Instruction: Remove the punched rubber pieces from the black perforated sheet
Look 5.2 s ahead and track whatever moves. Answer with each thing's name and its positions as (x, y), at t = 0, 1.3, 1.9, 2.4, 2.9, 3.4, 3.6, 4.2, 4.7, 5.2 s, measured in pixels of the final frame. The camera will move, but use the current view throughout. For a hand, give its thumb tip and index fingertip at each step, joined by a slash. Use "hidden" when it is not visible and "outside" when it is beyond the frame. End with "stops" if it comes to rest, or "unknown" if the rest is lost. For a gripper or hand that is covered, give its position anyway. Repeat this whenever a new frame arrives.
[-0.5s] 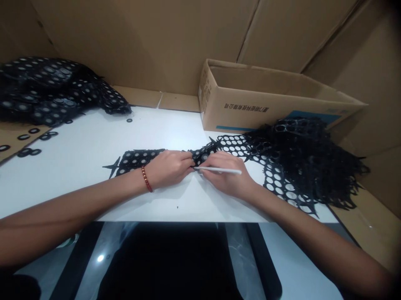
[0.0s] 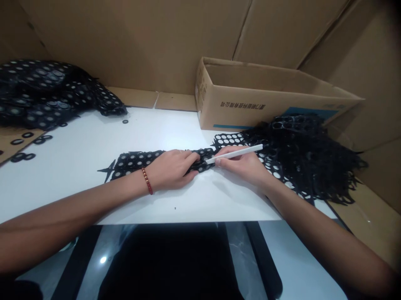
white pen-shaped tool: (234, 154) (231, 161) (231, 160) (224, 163) (239, 154) (240, 157) (239, 158) (237, 160) (233, 158) (251, 159)
left hand: (196, 171)/(197, 162) (196, 168)/(190, 167) (196, 167)/(190, 167) (196, 168)/(189, 167) (197, 169)/(191, 168) stops
right hand: (215, 161)/(214, 161) (212, 165)/(208, 166) (212, 163)/(210, 165) (208, 166)/(204, 168) (219, 161)/(217, 161) (221, 164)/(218, 163) (220, 164)/(218, 163) (219, 165)/(215, 164) (215, 166)/(212, 167) (232, 163)/(230, 162)

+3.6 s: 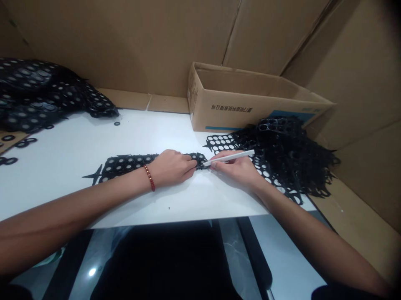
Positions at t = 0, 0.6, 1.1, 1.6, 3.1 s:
white pen-shaped tool: (229, 157) (227, 159) (223, 157) (240, 158) (237, 161)
left hand: (195, 169)/(186, 170) (196, 169)/(186, 171) (194, 169)/(188, 171) (194, 169)/(185, 171) (204, 169)/(196, 168)
right hand: (212, 164)/(210, 163) (211, 165)/(207, 164) (207, 166)/(204, 167) (223, 163)/(221, 161) (219, 167)/(216, 165)

